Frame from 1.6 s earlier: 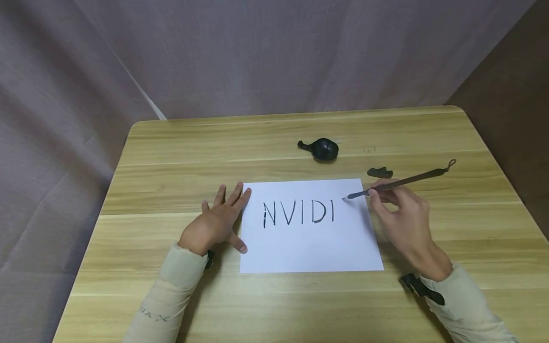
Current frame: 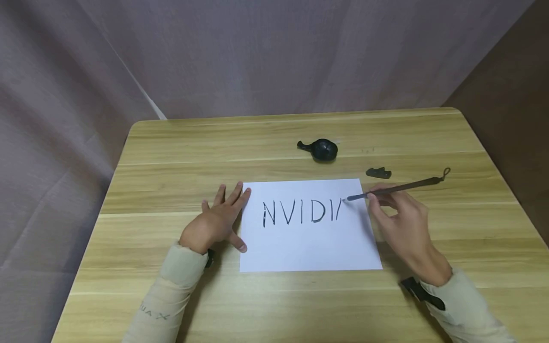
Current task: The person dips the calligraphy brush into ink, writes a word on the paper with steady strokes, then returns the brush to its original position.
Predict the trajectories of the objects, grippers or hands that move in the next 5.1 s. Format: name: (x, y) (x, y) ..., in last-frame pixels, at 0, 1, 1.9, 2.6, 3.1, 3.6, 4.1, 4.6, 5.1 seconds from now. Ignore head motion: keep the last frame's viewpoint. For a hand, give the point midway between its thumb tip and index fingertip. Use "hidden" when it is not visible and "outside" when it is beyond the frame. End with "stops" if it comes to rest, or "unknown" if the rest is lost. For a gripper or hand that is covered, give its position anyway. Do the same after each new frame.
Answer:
dark calligraphy brush: (394, 190) (403, 205) (406, 186) (406, 185) (419, 187) (428, 189) (418, 205) (390, 216) (374, 212)
right hand: (378, 192) (386, 209) (389, 195) (388, 194) (400, 194) (406, 192) (398, 197) (393, 203) (388, 201)

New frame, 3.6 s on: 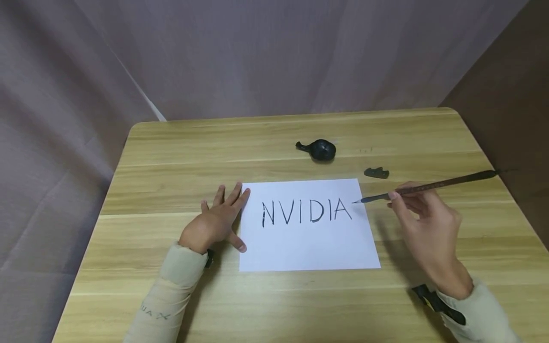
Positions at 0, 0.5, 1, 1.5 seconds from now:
dark calligraphy brush: (425, 188) (415, 204) (387, 215) (372, 211)
right hand: (403, 191) (395, 196) (390, 203) (386, 201)

